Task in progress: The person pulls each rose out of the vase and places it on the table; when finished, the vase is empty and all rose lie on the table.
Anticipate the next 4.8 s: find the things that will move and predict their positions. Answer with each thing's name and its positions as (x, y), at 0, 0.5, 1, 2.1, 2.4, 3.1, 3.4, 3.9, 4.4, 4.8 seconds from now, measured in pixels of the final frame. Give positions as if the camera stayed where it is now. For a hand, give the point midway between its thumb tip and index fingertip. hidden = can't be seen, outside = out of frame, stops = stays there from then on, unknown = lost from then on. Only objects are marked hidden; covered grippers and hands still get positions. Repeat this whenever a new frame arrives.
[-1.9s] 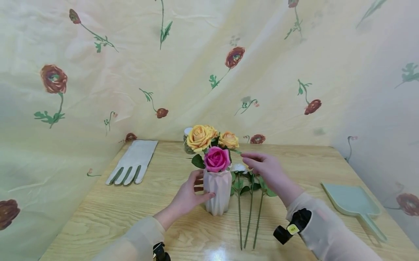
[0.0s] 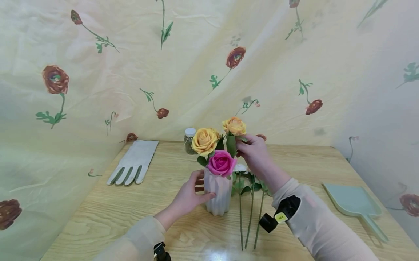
yellow rose: (234, 128) (238, 123) (252, 114) (327, 102) (341, 106) (324, 125) (312, 138) (299, 153) (291, 164) (288, 170)
right hand: (240, 139) (240, 133) (250, 124) (313, 113) (325, 115) (317, 136) (308, 149) (297, 162) (291, 173) (288, 178)

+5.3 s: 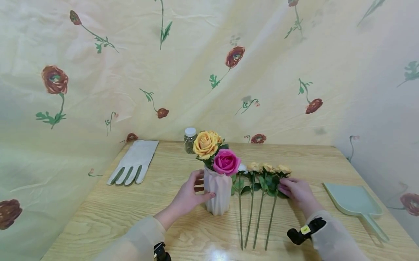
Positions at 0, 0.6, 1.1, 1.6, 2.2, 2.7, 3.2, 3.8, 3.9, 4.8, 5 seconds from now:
pink rose: (227, 162) (227, 162) (227, 162) (227, 162) (227, 162) (227, 163) (224, 164) (228, 148) (230, 146) (252, 116) (254, 114)
right hand: (288, 179) (289, 179) (286, 172) (266, 165) (242, 168) (235, 168) (232, 172) (235, 159) (236, 157) (249, 135) (252, 135)

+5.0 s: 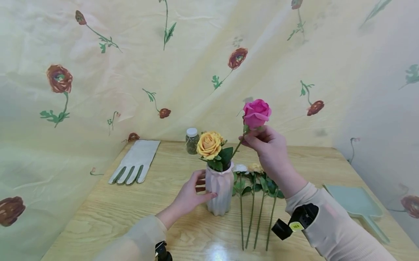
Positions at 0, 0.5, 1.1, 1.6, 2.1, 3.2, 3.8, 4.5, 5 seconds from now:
pink rose: (257, 115) (279, 104) (309, 99) (328, 99) (342, 108) (316, 151) (307, 166) (299, 175) (297, 175)
right hand: (254, 136) (271, 125) (293, 118) (312, 117) (326, 124) (313, 162) (307, 177) (301, 187) (298, 187)

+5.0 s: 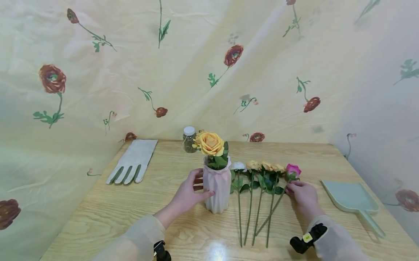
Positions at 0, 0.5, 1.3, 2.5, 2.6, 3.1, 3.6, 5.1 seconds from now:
right hand: (295, 184) (295, 179) (276, 158) (247, 153) (244, 155) (232, 165) (227, 164) (221, 153)

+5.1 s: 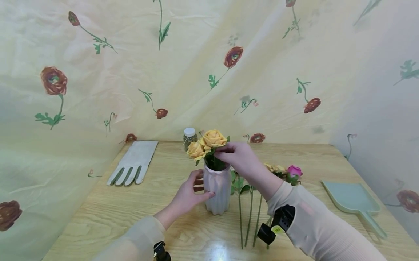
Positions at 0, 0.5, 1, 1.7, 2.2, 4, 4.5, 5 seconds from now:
yellow rose: (215, 138) (219, 134) (229, 126) (255, 119) (263, 119) hidden hidden (338, 158)
right hand: (221, 154) (224, 151) (232, 141) (249, 129) (256, 128) unknown

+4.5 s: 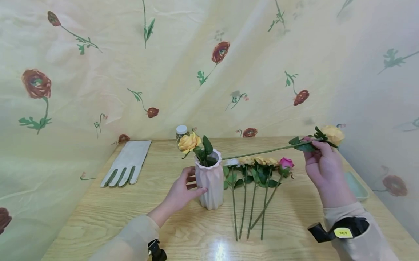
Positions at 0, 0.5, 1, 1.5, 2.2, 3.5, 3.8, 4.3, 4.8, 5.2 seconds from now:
yellow rose: hidden (324, 147) (312, 157) (303, 167) (299, 173) hidden hidden (296, 173) stops

